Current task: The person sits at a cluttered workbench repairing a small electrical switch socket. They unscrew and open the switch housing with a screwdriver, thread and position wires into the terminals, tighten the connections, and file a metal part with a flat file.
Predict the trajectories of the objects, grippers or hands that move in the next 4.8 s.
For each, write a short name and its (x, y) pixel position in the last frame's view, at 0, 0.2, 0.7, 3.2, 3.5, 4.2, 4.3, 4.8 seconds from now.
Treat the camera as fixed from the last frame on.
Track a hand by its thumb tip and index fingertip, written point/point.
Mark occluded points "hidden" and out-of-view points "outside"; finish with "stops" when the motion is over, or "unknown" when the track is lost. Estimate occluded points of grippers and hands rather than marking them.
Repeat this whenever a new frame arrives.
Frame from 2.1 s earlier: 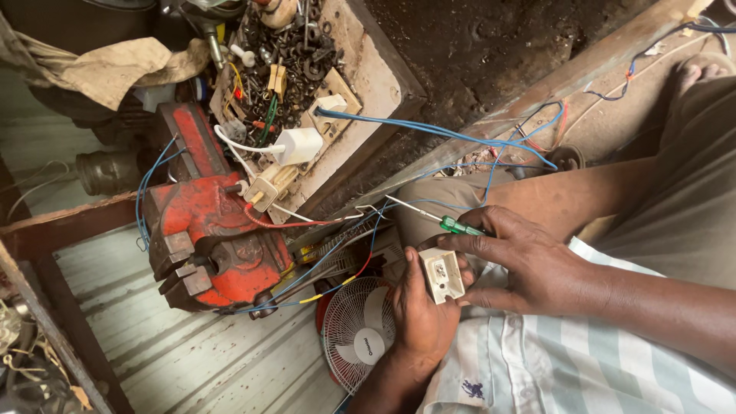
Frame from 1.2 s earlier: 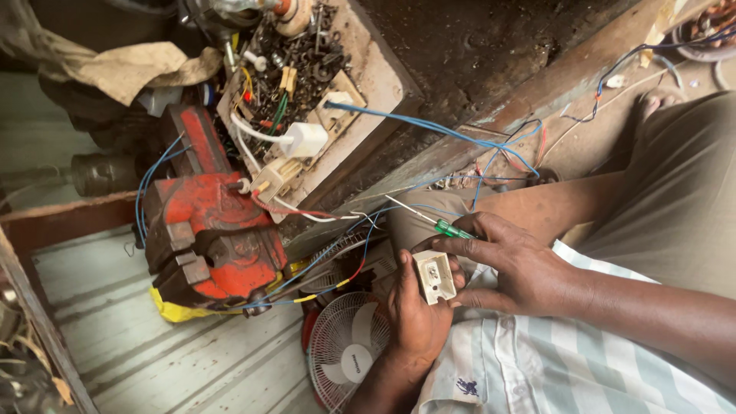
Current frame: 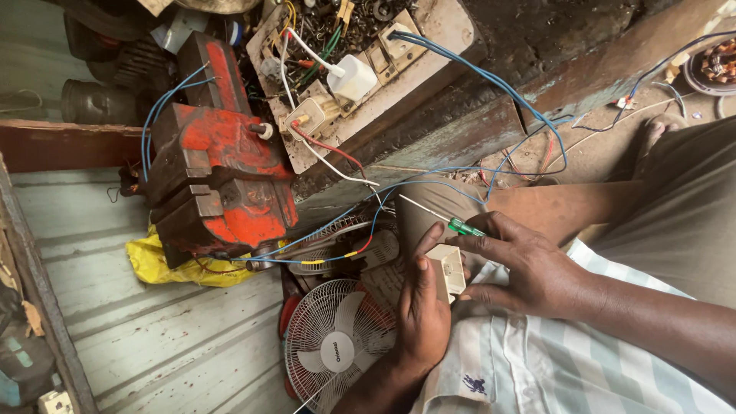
cream plastic switch housing: (449, 271) (445, 264) (453, 238) (544, 103) (537, 129) (539, 163) (543, 163) (546, 162)
green-handled screwdriver: (457, 225) (456, 217) (515, 168) outside stops
left hand: (415, 261)/(443, 229) (412, 251)/(441, 223) (420, 223)/(456, 210) (505, 103)/(544, 80) (499, 117)/(544, 94) (497, 149)/(538, 129) (499, 148)/(541, 128) (501, 149)/(547, 126)
right hand: (468, 299)/(447, 235) (466, 288)/(447, 229) (505, 235)/(498, 182) unknown

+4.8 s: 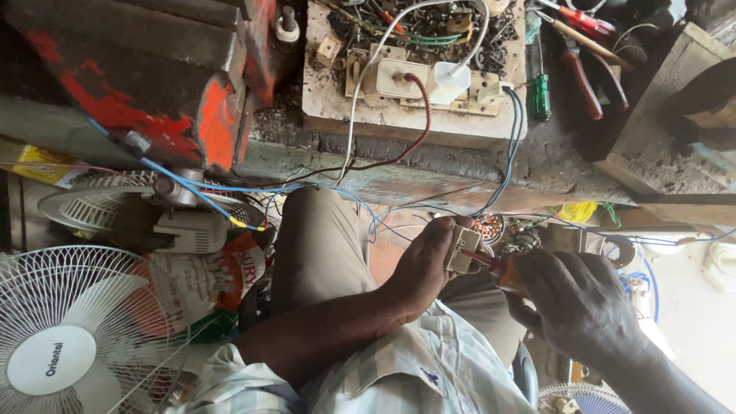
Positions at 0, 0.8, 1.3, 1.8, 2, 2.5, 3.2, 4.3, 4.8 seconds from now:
cream plastic switch housing: (463, 250) (457, 251) (457, 250) (455, 249) (456, 248) (459, 250) (452, 247) hidden (448, 215)
orange-handled screwdriver: (501, 267) (496, 268) (497, 268) (506, 268) (506, 267) (501, 268) (518, 271) outside hidden
left hand: (442, 224)/(470, 225) (438, 224)/(465, 226) (439, 225)/(466, 226) (438, 224)/(464, 223) (439, 223)/(464, 224) (442, 225)/(466, 225) (432, 220)/(462, 227) (540, 197)/(554, 216) (443, 170)/(458, 174)
right hand: (515, 298)/(518, 259) (504, 297)/(510, 254) (505, 298)/(510, 256) (513, 295)/(521, 256) (516, 298)/(522, 258) (509, 294)/(513, 254) (522, 292)/(533, 258) outside unknown

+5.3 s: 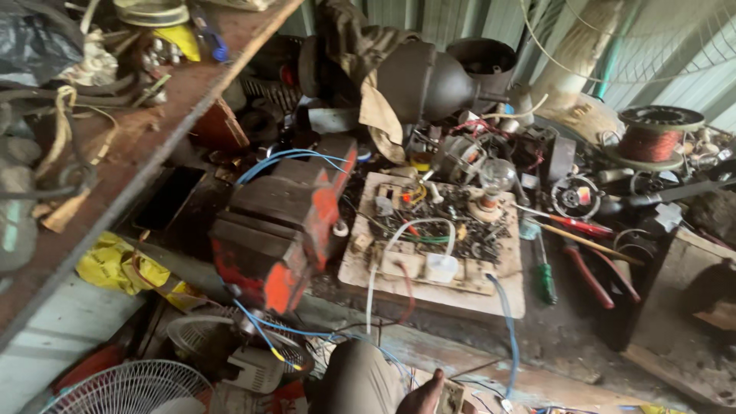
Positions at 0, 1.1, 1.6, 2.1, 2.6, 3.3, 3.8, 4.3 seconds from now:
cream plastic switch housing: (451, 399) (360, 410) outside outside outside outside outside outside
green-handled screwdriver: (544, 273) (544, 273) (544, 273) (544, 273) (552, 403) outside outside outside
left hand: (432, 349)/(456, 356) (365, 371)/(389, 392) (366, 390)/outside (405, 388)/outside (396, 385)/(429, 393) (416, 380)/(428, 392) (422, 379)/(430, 400) (426, 391)/(434, 411)
right hand: (619, 328)/(662, 315) (347, 153)/(348, 93) (441, 299)/(444, 241) (541, 288)/(557, 289) outside outside outside outside

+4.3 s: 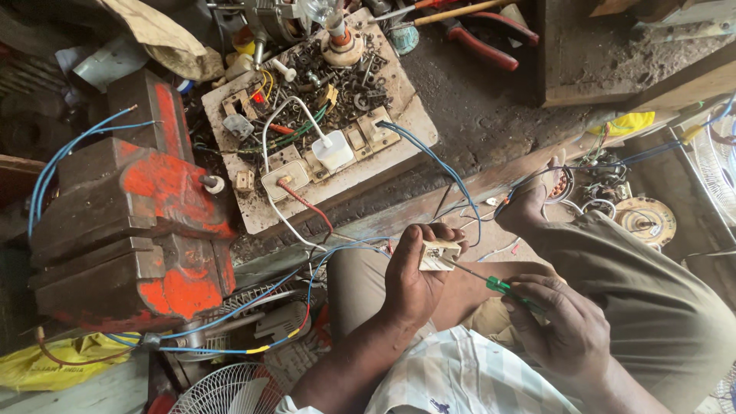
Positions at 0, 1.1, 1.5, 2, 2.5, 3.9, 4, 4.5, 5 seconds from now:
cream plastic switch housing: (439, 255) (420, 272) (414, 270) (451, 232) (507, 139) (503, 135) (505, 136) (503, 136) (499, 130)
green-handled screwdriver: (497, 284) (457, 293) (445, 286) (489, 259) (531, 169) (526, 158) (524, 157) (520, 155) (542, 156)
left hand: (414, 233)/(431, 243) (410, 250)/(422, 261) (402, 248)/(414, 260) (450, 227)/(456, 226) (509, 98)/(514, 122) (493, 96)/(507, 119) (494, 97)/(508, 120) (491, 97)/(506, 119) (484, 89)/(500, 107)
right hand: (508, 300)/(517, 285) (468, 305)/(456, 298) (459, 305)/(447, 290) (512, 279)/(498, 263) (542, 187)/(532, 166) (542, 174)/(535, 160) (540, 175)/(534, 159) (519, 187)/(520, 161) (530, 165)/(546, 147)

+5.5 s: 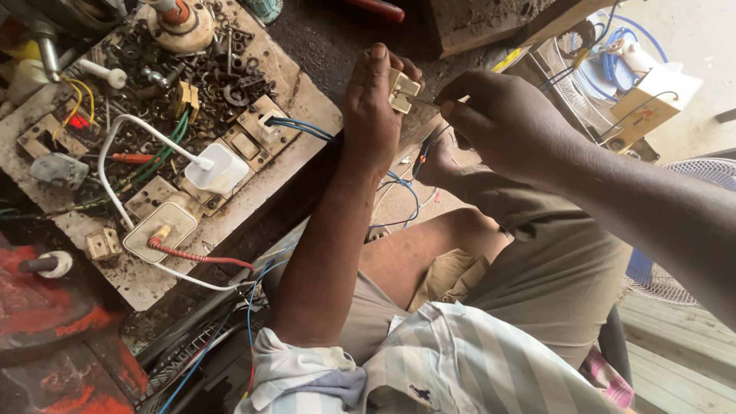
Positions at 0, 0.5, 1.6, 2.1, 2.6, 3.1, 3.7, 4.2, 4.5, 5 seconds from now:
green-handled screwdriver: (443, 107) (436, 110) (445, 66) (471, 70) (451, 83) (475, 55) (454, 75) (451, 73) (454, 70) (453, 62)
left hand: (376, 49)/(397, 65) (380, 50)/(401, 68) (357, 50)/(384, 59) (359, 51)/(386, 61) (372, 55)/(395, 64) (365, 52)/(388, 58) (368, 52)/(391, 57) (365, 54)/(389, 59) stops
right hand: (448, 107)/(445, 105) (447, 142)/(438, 111) (455, 79)/(454, 61) (457, 82)/(464, 77) (491, 97)/(459, 78) (448, 64)/(470, 21) (477, 96)/(472, 81) (470, 92)/(476, 75) (462, 91)/(455, 56) (464, 81)/(464, 33)

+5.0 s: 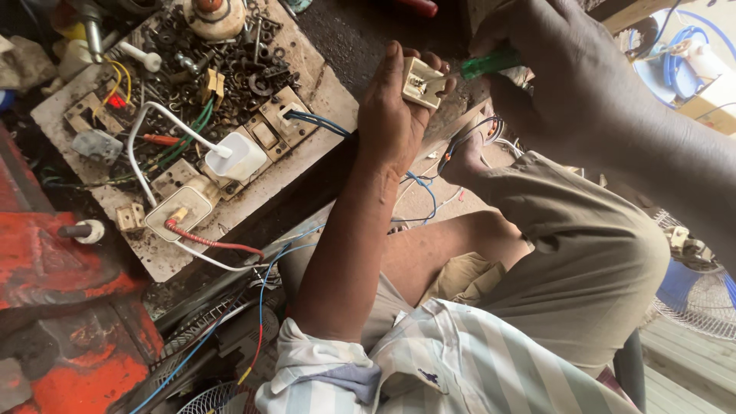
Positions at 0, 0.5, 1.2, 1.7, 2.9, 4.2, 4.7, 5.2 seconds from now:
cream plastic switch housing: (423, 83) (417, 80) (399, 147) (420, 156) (414, 171) (422, 177) (466, 91) (398, 11)
green-handled screwdriver: (474, 68) (476, 58) (420, 68) stops
small switch rocker with metal contact: hidden hidden hidden hidden hidden hidden (410, 180) (387, 203)
left hand: (387, 48)/(415, 56) (380, 49)/(406, 54) (354, 118)/(387, 122) (374, 130)/(405, 132) (372, 146)/(402, 148) (371, 153)/(415, 149) (366, 155)/(414, 154) (343, 178)/(395, 169)
right hand: (485, 87)/(488, 38) (504, 65)/(502, 28) (443, 95)/(441, 83) (445, 169)/(441, 151) (434, 90)/(431, 74) (438, 203)/(436, 158) (472, 116)/(494, 75) (411, 38)/outside

